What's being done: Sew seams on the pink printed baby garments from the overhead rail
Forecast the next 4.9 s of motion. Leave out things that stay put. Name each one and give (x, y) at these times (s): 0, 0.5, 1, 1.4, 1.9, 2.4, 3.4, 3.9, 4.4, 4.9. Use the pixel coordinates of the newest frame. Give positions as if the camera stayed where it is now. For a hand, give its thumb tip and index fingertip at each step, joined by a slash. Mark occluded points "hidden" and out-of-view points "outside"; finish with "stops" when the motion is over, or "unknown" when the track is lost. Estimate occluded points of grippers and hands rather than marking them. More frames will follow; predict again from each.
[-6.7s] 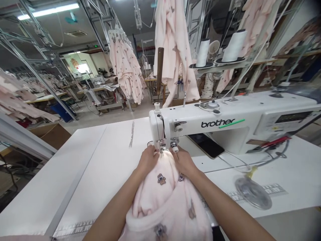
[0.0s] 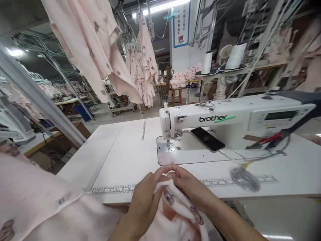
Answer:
pink printed baby garment: (173, 218) (170, 208) (171, 186) (172, 184) (172, 187) (173, 188) (175, 185) (173, 190) (172, 185) (172, 187)
left hand: (161, 183)/(165, 165) (166, 176)/(172, 165) (168, 151)/(169, 147) (167, 153)/(169, 147) (172, 154)/(175, 152) (167, 147)/(169, 149) (166, 145)/(168, 146) (166, 144)/(168, 144) (166, 143)/(168, 139) (166, 144)/(168, 145)
right hand: (169, 174)/(168, 174) (174, 176)/(166, 179) (175, 154)/(174, 155) (175, 155)/(172, 157) (175, 156)/(170, 156) (174, 148)/(175, 150) (175, 146)/(177, 148) (175, 144)/(176, 147) (177, 141)/(176, 144) (178, 141)/(177, 143)

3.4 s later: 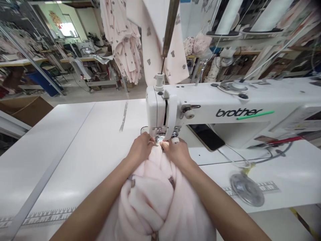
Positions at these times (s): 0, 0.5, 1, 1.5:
left hand: (151, 141)/(154, 143) (151, 140)/(154, 139) (151, 139)/(155, 133) (151, 140)/(153, 141)
right hand: (164, 142)/(165, 144) (163, 139)/(164, 143) (167, 138)/(164, 140) (169, 137)/(166, 138)

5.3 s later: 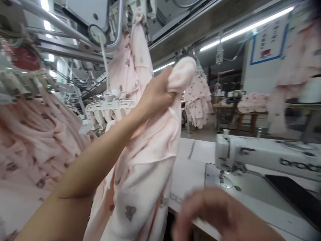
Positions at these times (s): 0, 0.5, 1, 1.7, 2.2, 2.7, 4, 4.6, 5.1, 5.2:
pink printed baby garment: (145, 164) (192, 172) (206, 223) (218, 237) (209, 227) (213, 217) (218, 217) (217, 221) stops
left hand: (173, 90)/(173, 82) (184, 106)/(168, 93) (222, 199)/(218, 205) (217, 209)/(222, 201) (209, 193)/(211, 183) (219, 189)/(220, 192) (218, 173)/(219, 176) (217, 173)/(220, 174) (217, 171)/(220, 171) (217, 172)/(220, 171)
right hand: (201, 235)/(171, 221) (249, 152)/(228, 154) (232, 207)/(226, 216) (228, 210)/(229, 217) (219, 204)/(219, 205) (228, 191)/(227, 198) (234, 181)/(234, 184) (231, 178)/(232, 184) (230, 176)/(231, 181) (231, 176)/(231, 181)

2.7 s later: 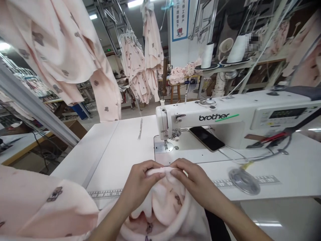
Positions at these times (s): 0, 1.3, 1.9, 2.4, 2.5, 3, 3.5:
pink printed baby garment: (163, 209) (168, 184) (168, 188) (169, 190) (169, 189) (169, 188) (169, 184)
left hand: (164, 171)/(165, 171) (163, 145)/(164, 146) (162, 144)/(165, 144) (162, 143)/(164, 141) (162, 143)/(164, 141) (162, 144)/(164, 144) (162, 145)/(164, 145)
right hand: (171, 168)/(172, 175) (174, 145)/(174, 147) (172, 143)/(173, 147) (171, 142)/(172, 145) (172, 142)/(172, 145) (177, 138)/(175, 144) (171, 144)/(174, 145)

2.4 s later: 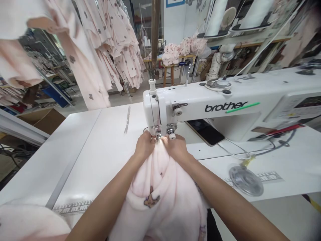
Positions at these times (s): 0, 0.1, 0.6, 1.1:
right hand: (163, 137)/(164, 140) (164, 137)/(164, 140) (170, 133)/(168, 139) (164, 141)/(167, 141)

